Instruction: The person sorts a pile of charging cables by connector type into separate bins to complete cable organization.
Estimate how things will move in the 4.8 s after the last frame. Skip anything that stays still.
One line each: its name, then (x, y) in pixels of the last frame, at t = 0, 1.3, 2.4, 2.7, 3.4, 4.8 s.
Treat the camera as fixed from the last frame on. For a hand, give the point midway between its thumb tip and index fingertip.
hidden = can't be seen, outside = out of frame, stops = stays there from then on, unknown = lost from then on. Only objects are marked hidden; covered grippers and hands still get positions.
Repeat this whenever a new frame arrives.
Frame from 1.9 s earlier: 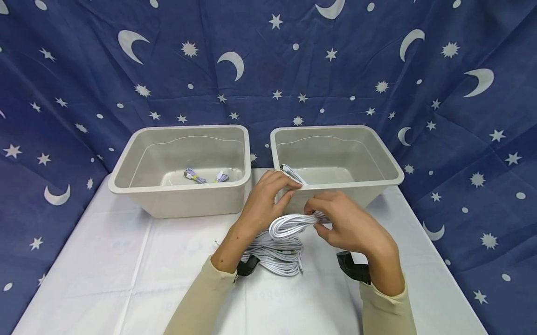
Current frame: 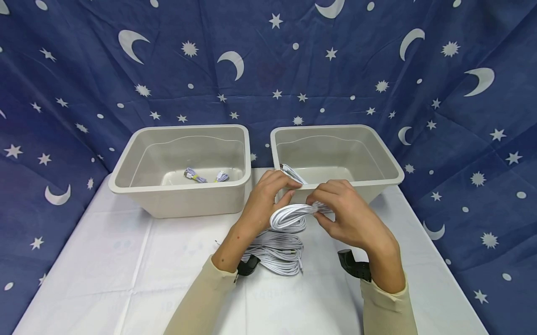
coiled white cable: (305, 212) (314, 186) (325, 173) (325, 173) hidden hidden
right hand: (311, 210) (321, 184) (336, 172) (336, 172) (332, 182) (313, 202)

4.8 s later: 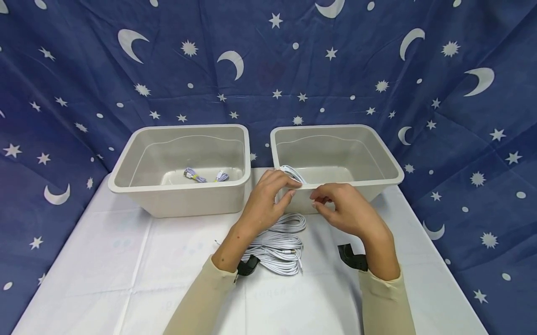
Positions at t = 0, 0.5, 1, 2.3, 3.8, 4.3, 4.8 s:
coiled white cable: (273, 241) (273, 241) (273, 241) (273, 241) (273, 241) (273, 241) (255, 243)
right hand: (312, 202) (303, 208) (294, 214) (276, 238) (259, 247) stops

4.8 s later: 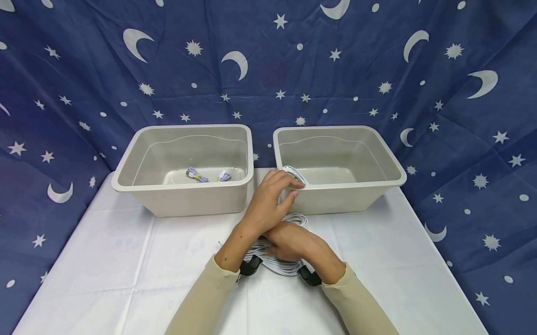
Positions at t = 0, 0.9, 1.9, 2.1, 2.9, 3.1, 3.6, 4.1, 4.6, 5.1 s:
coiled white cable: (263, 243) (274, 240) (282, 234) (284, 234) (286, 231) (287, 230) (289, 228) (294, 225) (302, 225) (306, 226)
right hand: (264, 244) (280, 238) (293, 233) (292, 233) (294, 232) (295, 231) (294, 229) (300, 226) (304, 222) (307, 223)

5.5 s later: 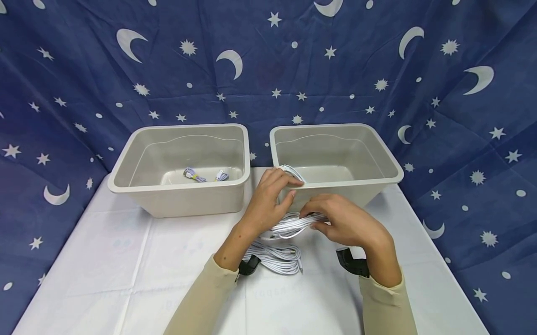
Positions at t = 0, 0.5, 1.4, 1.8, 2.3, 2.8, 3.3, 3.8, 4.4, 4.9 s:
coiled white cable: (300, 222) (301, 222) (301, 222) (303, 220) (309, 214) (313, 207) (316, 192) (320, 173) (323, 168) (328, 168)
right hand: (306, 222) (306, 222) (306, 222) (309, 219) (316, 211) (319, 207) (325, 192) (331, 172) (332, 168) (336, 168)

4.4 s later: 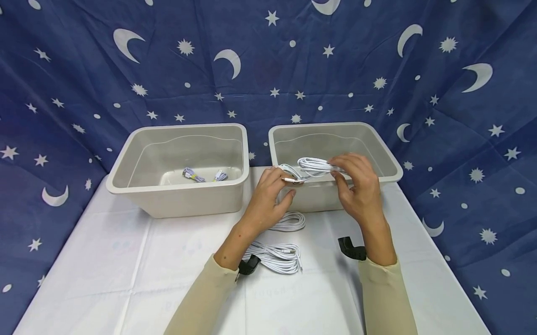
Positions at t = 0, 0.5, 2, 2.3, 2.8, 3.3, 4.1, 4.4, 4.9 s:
right hand: (331, 167) (335, 167) (308, 200) (300, 207) (284, 221) (279, 228) (272, 227) stops

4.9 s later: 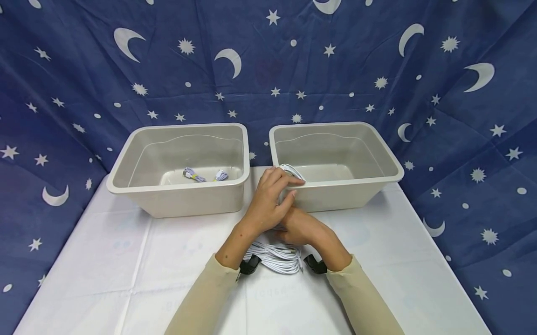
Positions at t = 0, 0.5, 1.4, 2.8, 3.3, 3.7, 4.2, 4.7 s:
coiled white cable: (278, 228) (275, 231) (271, 235) (290, 226) (297, 224) (303, 222) (306, 218) (307, 216)
right hand: (274, 226) (272, 222) (270, 230) (289, 227) (294, 225) (297, 222) (299, 218) (299, 215)

